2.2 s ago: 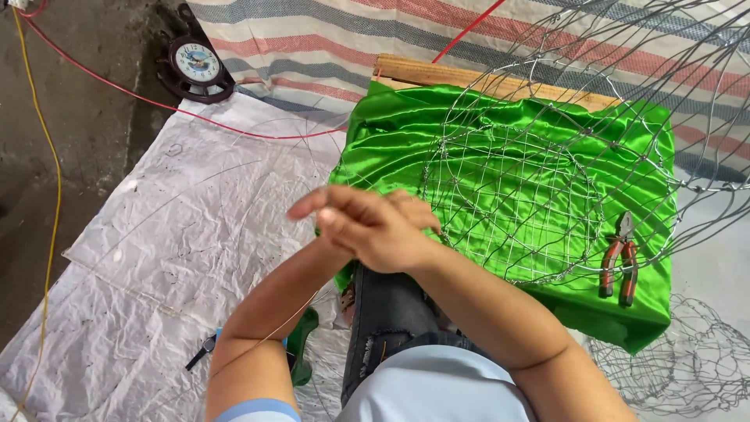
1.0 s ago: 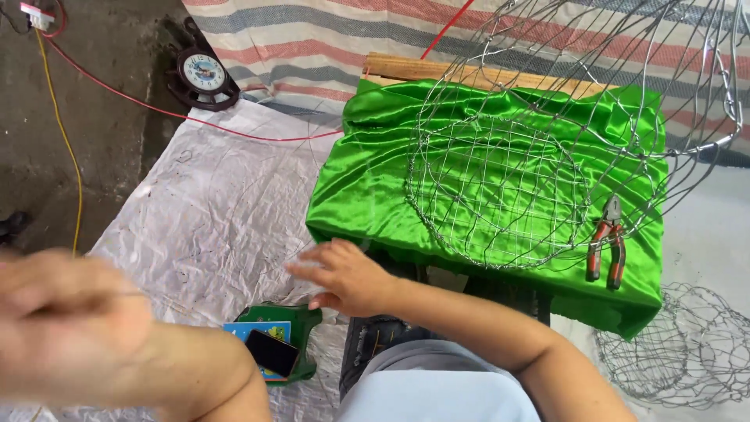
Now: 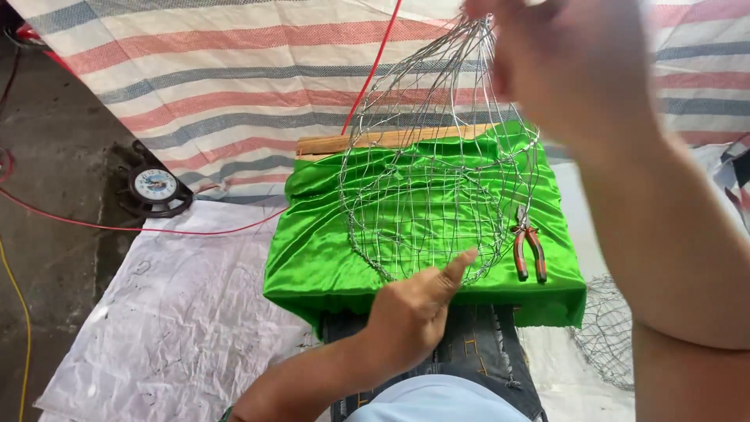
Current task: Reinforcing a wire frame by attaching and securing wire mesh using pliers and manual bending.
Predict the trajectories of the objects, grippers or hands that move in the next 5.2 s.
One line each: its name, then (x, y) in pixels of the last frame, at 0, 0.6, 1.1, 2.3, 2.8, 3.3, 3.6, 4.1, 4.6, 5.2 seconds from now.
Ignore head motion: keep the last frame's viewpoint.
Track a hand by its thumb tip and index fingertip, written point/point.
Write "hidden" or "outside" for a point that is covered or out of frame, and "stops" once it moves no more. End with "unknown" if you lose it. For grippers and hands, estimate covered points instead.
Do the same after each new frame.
length of silver wire: (483, 211) (541, 115) (401, 114) (438, 81) (521, 27) (489, 113) (445, 113) (450, 124) stops
left hand: (441, 292)/(473, 250) (243, 248)/(293, 224) (223, 75)/(224, 68) (335, 67)/(298, 32) outside/(344, 16) (324, 87)/(314, 95) (310, 75)/(294, 84) (318, 76)/(302, 47) (314, 71)/(317, 53) (311, 64)/(323, 77)
right hand: outside/(472, 20) (609, 2)/(606, 9) (510, 45)/(500, 47) (469, 50)/(447, 40) (445, 40)/(420, 46) (445, 31)/(423, 41) (437, 32)/(422, 40) (430, 49)/(420, 49) (417, 64)/(407, 61) (414, 53)/(407, 58)

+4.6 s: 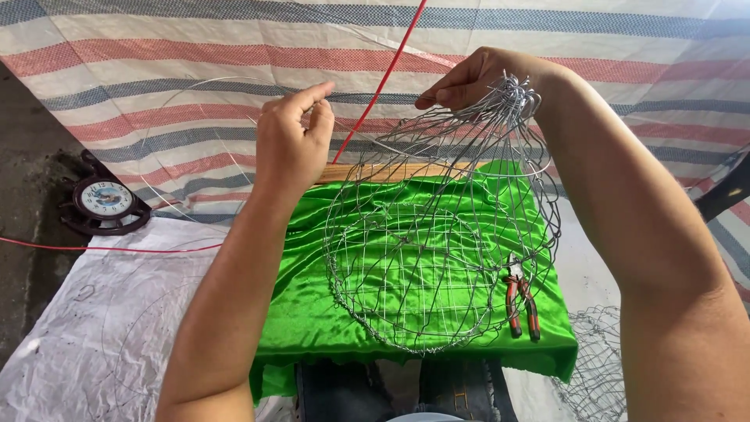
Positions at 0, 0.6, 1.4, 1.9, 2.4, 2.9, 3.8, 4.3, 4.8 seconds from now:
length of silver wire: (469, 171) (474, 175) (430, 103) (429, 107) (439, 106) (437, 98) (446, 119) (436, 112) (455, 120)
left hand: (325, 109)/(330, 89) (322, 102)/(336, 117) (315, 105)/(330, 119) (312, 88)/(272, 79) (433, 223)/(429, 83) (407, 210)/(419, 77) (432, 186)/(398, 102) (418, 192)/(404, 93) (418, 192)/(427, 134)
right hand: (439, 106)/(425, 101) (435, 94)/(426, 97) (517, 167)/(511, 108) (512, 178)/(538, 71) (509, 175)/(530, 77) (513, 173)/(529, 80) (525, 151)/(527, 88) (520, 145)/(533, 84) (527, 143)/(531, 85)

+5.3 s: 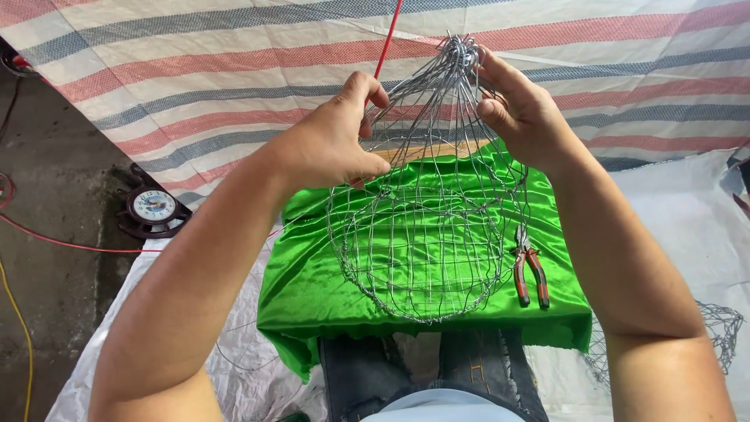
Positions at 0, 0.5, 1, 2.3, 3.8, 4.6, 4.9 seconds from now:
red-handled pliers: (527, 263) (527, 263) (527, 263) (364, 336) (507, 361) (551, 262) (551, 262)
length of silver wire: (393, 103) (377, 55) (263, 95) (281, 262) (199, 175) (570, 170) (598, 55)
left hand: (377, 169)/(381, 102) (392, 79)/(400, 45) (264, 107)/(250, 77) (335, 283)/(332, 269) (290, 291)/(275, 271) (326, 246)/(286, 172) (410, 155)/(452, 95)
right hand: (480, 110)/(479, 53) (509, 80)/(524, 23) (554, 219)/(564, 202) (372, 368)/(366, 342) (530, 385)/(514, 376) (616, 192)/(623, 175) (595, 154)/outside

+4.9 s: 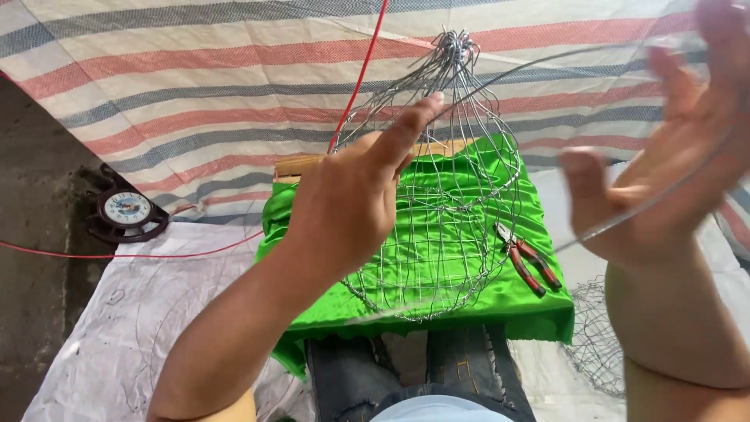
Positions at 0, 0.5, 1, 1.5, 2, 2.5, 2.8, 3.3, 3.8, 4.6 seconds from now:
length of silver wire: (574, 53) (519, 54) (455, 68) (422, 131) (468, 60) outside outside (466, 128) (458, 168) (514, 100)
left hand: (396, 153)/(437, 93) (383, 67)/(406, 99) (353, 44)/(380, 55) (303, 92)/(406, 50) (335, 51)/(376, 102) (382, 81)/(393, 142) (386, 100)/(414, 148) (431, 149)/(440, 175) (429, 183)/(456, 204) outside/(413, 9)
right hand: (573, 149)/(733, 47) (510, 186)/(517, 179) (457, 155)/(470, 187) (467, 133)/(478, 151) (489, 91)/(491, 44) (575, 32)/(555, 51) (551, 46)/(538, 15) (483, 119)/(496, 121) (480, 160)/(482, 162) (507, 13)/(502, 4)

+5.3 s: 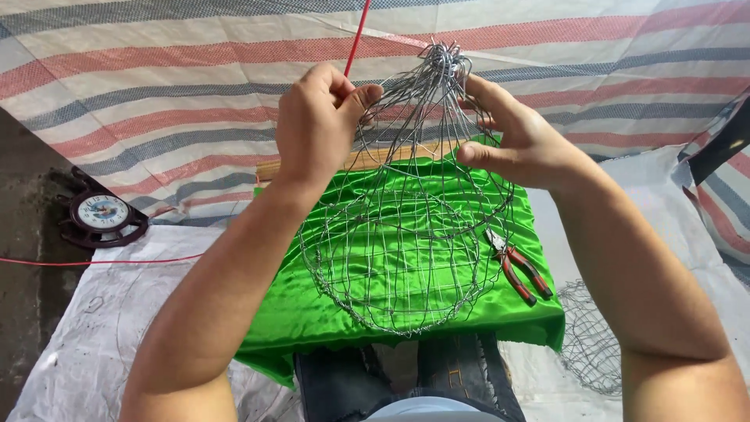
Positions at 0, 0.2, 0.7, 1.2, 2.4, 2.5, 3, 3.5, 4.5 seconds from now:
length of silver wire: (451, 238) (454, 238) (453, 240) (451, 242) (453, 244) (454, 245) (455, 245) (456, 246) (469, 230)
left hand: (385, 86)/(352, 106) (365, 94)/(363, 112) (374, 150)/(364, 107) (368, 147)/(361, 108) (366, 151)/(370, 109) (367, 149)/(371, 107) (369, 149)/(373, 104) (371, 149)/(374, 105) (369, 106)/(374, 93)
right hand: (465, 159)/(457, 79) (461, 165)/(453, 85) (459, 176)/(454, 91) (461, 171)/(455, 97) (455, 175)/(464, 109) (455, 176)/(463, 112) (454, 174)/(463, 111) (460, 171)/(463, 112) (485, 121)/(468, 68)

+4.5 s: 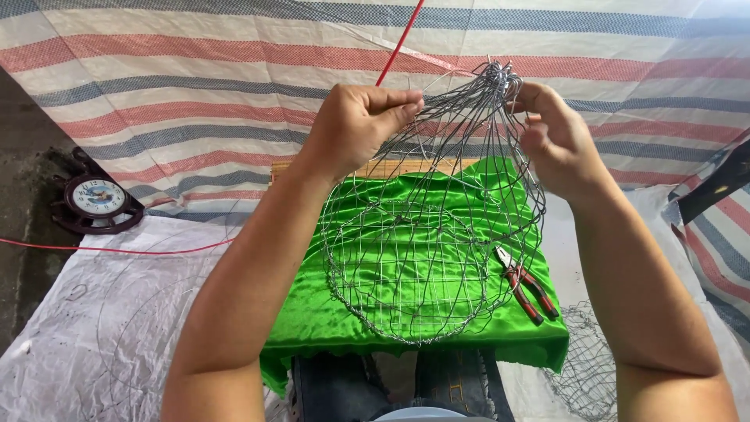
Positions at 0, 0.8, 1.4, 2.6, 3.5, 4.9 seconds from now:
teardrop-shaped wire cage frame: (434, 211) (434, 211) (444, 206) (408, 163) (416, 161) (431, 146)
length of silver wire: (498, 239) (599, 254) (640, 255) (683, 330) (599, 254) (613, 239)
left hand: (413, 112)/(418, 100) (501, 156)/(486, 83) (443, 172)/(421, 153) (455, 105)/(411, 146) (446, 231)/(401, 227) (378, 123)/(337, 148)
right hand: (527, 136)/(504, 87) (577, 123)/(593, 92) (595, 165)/(590, 161) (497, 168)/(496, 164) (596, 216)/(609, 207) (647, 201)/(659, 199)

